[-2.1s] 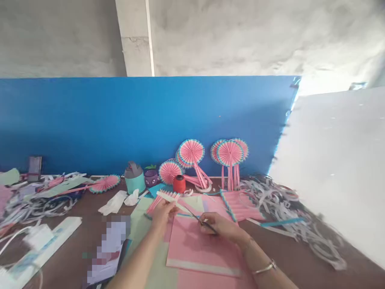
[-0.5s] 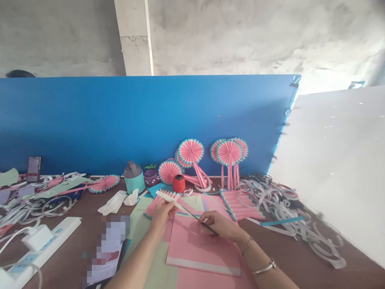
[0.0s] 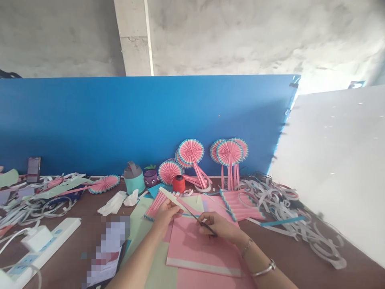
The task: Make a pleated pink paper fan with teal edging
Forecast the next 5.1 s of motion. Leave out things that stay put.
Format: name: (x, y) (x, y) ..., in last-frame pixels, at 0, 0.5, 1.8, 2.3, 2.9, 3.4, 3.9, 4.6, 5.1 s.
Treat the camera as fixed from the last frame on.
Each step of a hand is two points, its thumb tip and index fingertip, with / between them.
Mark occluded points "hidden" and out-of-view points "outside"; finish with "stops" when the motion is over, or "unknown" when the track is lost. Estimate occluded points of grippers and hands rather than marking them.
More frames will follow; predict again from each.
pale green paper strip: (176, 201) (176, 202) (178, 203) (178, 203) (179, 205) (179, 204) (180, 204) (181, 205) (183, 206)
left hand: (182, 206)/(179, 198) (183, 206)/(181, 198) (182, 206)/(180, 201) (182, 206)/(179, 202) (184, 208)/(181, 203) (183, 207)/(181, 203) (185, 209)/(184, 201) (182, 202)/(180, 207) (183, 203)/(180, 208)

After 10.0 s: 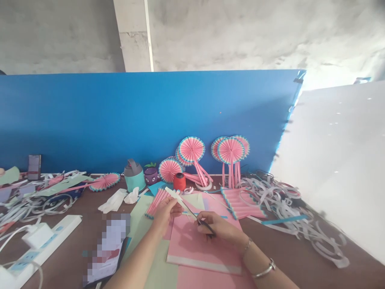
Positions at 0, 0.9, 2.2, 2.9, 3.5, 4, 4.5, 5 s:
pale green paper strip: (180, 201) (181, 202) (182, 204) (183, 206) (186, 207) (187, 209) (187, 210) (189, 213)
left hand: (180, 198)/(177, 203) (180, 198)/(177, 203) (181, 199)/(178, 204) (182, 200)/(180, 205) (185, 202)/(182, 207) (186, 203)/(183, 208) (182, 199)/(180, 205) (184, 202)/(181, 206)

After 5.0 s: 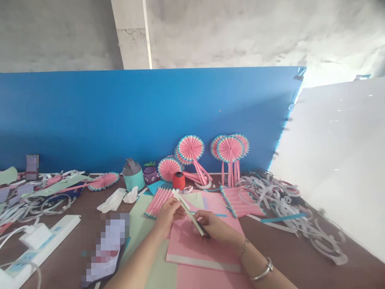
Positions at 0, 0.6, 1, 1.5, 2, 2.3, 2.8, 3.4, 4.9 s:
black-handled scissors: (196, 219) (195, 220) (195, 220) (195, 220) (195, 220) (195, 219) (195, 220) (209, 201) (209, 196)
pale green paper strip: (188, 212) (189, 213) (191, 217) (193, 220) (196, 224) (196, 225) (197, 228) (190, 217) (187, 236)
left hand: (183, 201)/(180, 206) (181, 199)/(179, 204) (182, 200)/(179, 205) (185, 203)/(181, 207) (183, 201)/(181, 207) (183, 202)/(181, 207) (185, 204)/(181, 209) (181, 202)/(179, 204) (186, 213)/(185, 214)
right hand: (198, 232)/(194, 227) (199, 233)/(194, 227) (199, 232)/(195, 227) (195, 231)/(194, 226) (195, 232)/(194, 227) (196, 233)/(193, 228) (200, 232)/(194, 225) (212, 207)/(209, 205) (196, 222)/(188, 206)

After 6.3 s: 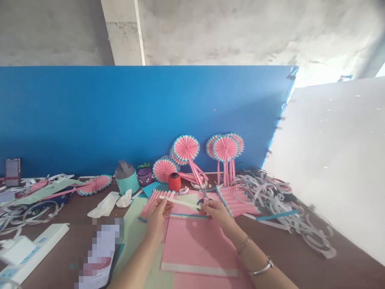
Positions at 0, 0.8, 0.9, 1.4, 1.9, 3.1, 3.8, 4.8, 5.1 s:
black-handled scissors: (205, 197) (205, 197) (205, 197) (204, 198) (205, 198) (193, 215) (194, 213) (215, 198) (214, 197)
pale green paper strip: (182, 203) (190, 206) (190, 206) (188, 211) (187, 223) (175, 206) (176, 205) (202, 214) (195, 214)
left hand: (168, 198)/(165, 202) (189, 217)/(192, 206) (189, 217)/(193, 212) (185, 213)/(188, 217) (183, 209)/(185, 213) (174, 201)/(175, 205) (174, 199)/(175, 204) (185, 208)/(182, 211) (189, 212)/(186, 215)
right hand: (202, 205)/(202, 213) (201, 213)/(196, 215) (200, 213)/(195, 215) (208, 203)/(202, 201) (209, 203)/(210, 203) (195, 221)/(186, 213) (195, 217)/(189, 211) (219, 202)/(215, 205) (215, 198)/(210, 200)

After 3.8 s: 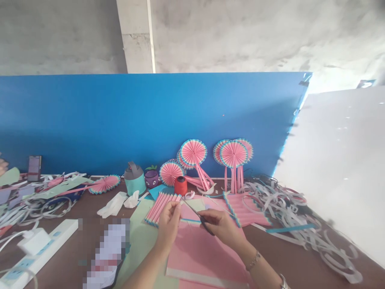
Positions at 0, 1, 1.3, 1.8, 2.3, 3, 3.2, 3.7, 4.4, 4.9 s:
black-handled scissors: (201, 218) (222, 205) stops
pale green paper strip: (182, 209) (209, 221) (202, 220) (203, 215) (214, 222) (209, 231) stops
left hand: (181, 203)/(182, 208) (192, 213)/(188, 216) (196, 217)/(193, 221) (199, 226)/(201, 218) (206, 252)/(209, 255) (205, 251)/(213, 250) stops
right hand: (202, 223)/(196, 216) (226, 209)/(222, 212) (222, 204)/(217, 207) (208, 212)/(210, 219) (225, 223)/(229, 229) (222, 230)/(227, 235) stops

